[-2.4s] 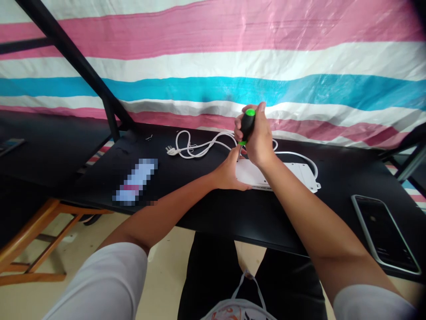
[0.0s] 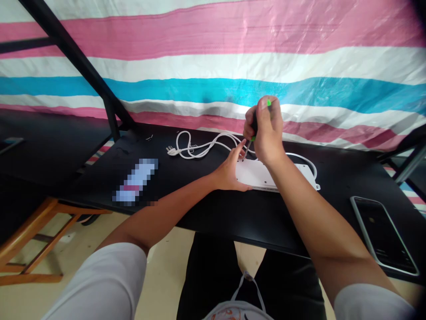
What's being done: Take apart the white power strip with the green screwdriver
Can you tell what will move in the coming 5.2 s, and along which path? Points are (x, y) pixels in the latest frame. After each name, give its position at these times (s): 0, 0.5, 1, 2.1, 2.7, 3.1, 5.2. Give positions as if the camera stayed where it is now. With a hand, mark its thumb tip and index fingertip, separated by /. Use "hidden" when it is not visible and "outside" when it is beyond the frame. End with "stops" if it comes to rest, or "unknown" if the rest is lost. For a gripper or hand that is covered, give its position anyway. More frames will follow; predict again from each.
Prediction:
green and black screwdriver: (256, 130) (249, 136) (237, 146) (243, 144) (241, 146) (237, 146) hidden
left hand: (252, 192)/(244, 139) (251, 191)/(247, 142) (251, 189)/(251, 149) (251, 189)/(251, 159) (251, 187)/(251, 159) (251, 187)/(253, 157) (252, 186)/(246, 136)
right hand: (264, 92)/(262, 107) (261, 94)/(248, 121) (245, 102)/(230, 128) (253, 108)/(234, 131) (247, 105)/(229, 133) (243, 108)/(226, 136) unknown

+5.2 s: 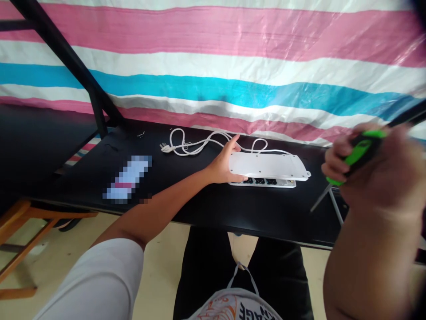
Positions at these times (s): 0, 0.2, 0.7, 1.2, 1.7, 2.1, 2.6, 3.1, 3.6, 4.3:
green and black screwdriver: hidden (321, 195) (311, 202) (324, 214) stops
white power strip back cover: (268, 165) (264, 159) (262, 157) (229, 179) (205, 210) (200, 209) (192, 202) (187, 180) (190, 177) (186, 179)
small blue switch button: hidden hidden hidden hidden hidden hidden hidden (210, 176) (209, 169) (209, 168)
left hand: (244, 180)/(239, 134) (241, 174)/(234, 129) (239, 173)/(232, 126) (203, 203)/(190, 152) (178, 237)/(165, 191) (173, 231)/(160, 196) (152, 223)/(141, 203) (143, 183)/(145, 181) (146, 182)/(152, 183) (212, 259)/(217, 258)

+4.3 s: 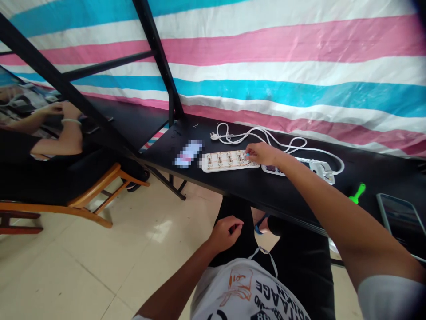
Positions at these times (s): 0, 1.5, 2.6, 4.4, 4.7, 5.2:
small blue switch button: (247, 155) (321, 150) hidden hidden (313, 168) (313, 168)
left hand: (241, 226)/(245, 227) (297, 175)/(303, 146) (292, 176)/(297, 149) (293, 176)/(295, 156) stops
right hand: (247, 158)/(246, 156) (317, 155)/(321, 154) (311, 165)/(314, 171) (310, 171)/(309, 169) stops

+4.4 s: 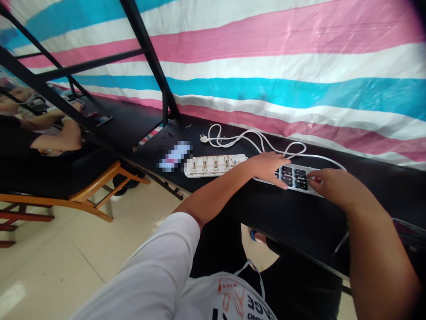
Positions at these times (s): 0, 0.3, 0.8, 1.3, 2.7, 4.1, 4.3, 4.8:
left hand: (285, 188)/(290, 164) (285, 188)/(290, 164) (283, 189)/(290, 163) (283, 189)/(290, 163) (276, 186)/(287, 159) (272, 200)/(282, 170) (247, 187)/(249, 168) (190, 179)/(193, 155)
right hand: (308, 182)/(308, 180) (311, 182)/(305, 179) (310, 180)/(308, 180) (308, 181)/(309, 179) (311, 181)/(308, 181) (342, 188)/(337, 186) (359, 220)/(356, 217) (352, 230)/(350, 229)

